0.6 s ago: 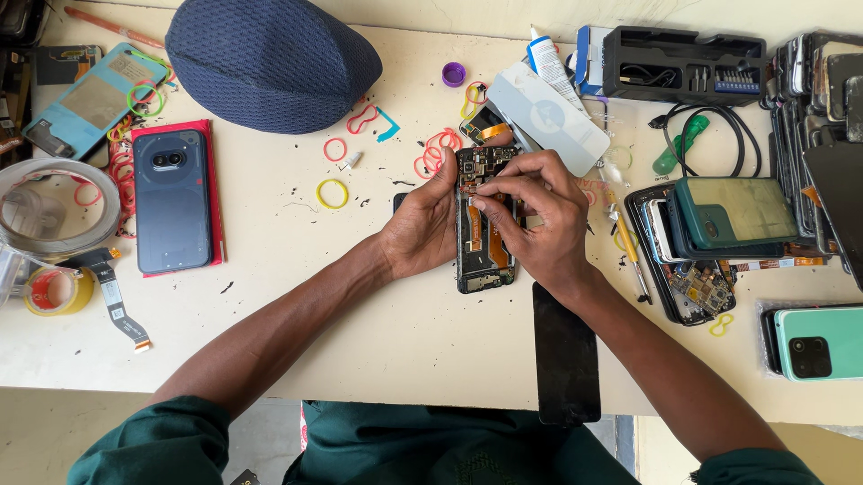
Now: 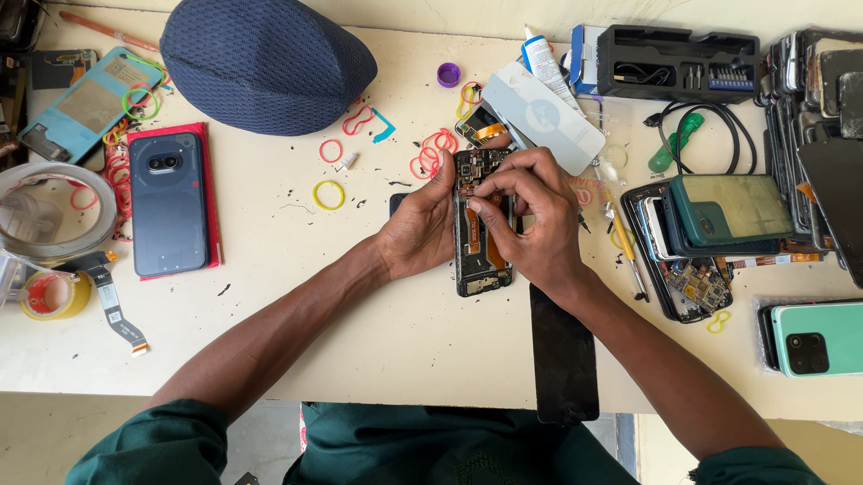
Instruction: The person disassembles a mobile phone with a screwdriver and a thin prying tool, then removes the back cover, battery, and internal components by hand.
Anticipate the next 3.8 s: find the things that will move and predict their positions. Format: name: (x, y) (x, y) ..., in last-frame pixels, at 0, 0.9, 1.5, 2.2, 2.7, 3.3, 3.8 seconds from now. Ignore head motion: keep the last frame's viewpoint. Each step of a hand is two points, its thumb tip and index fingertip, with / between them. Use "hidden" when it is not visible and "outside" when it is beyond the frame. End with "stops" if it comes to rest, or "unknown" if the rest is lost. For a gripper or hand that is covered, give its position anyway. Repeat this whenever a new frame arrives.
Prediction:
left hand: (440, 153)/(505, 169) (438, 153)/(502, 170) (436, 152)/(501, 169) (423, 138)/(498, 132) (429, 140)/(504, 149) (434, 151)/(502, 146) (431, 149)/(501, 136)
right hand: (472, 202)/(484, 193) (473, 206)/(488, 197) (473, 207)/(483, 198) (482, 225)/(493, 220) (498, 191)/(505, 185) (499, 194)/(511, 188) (496, 190)/(504, 179)

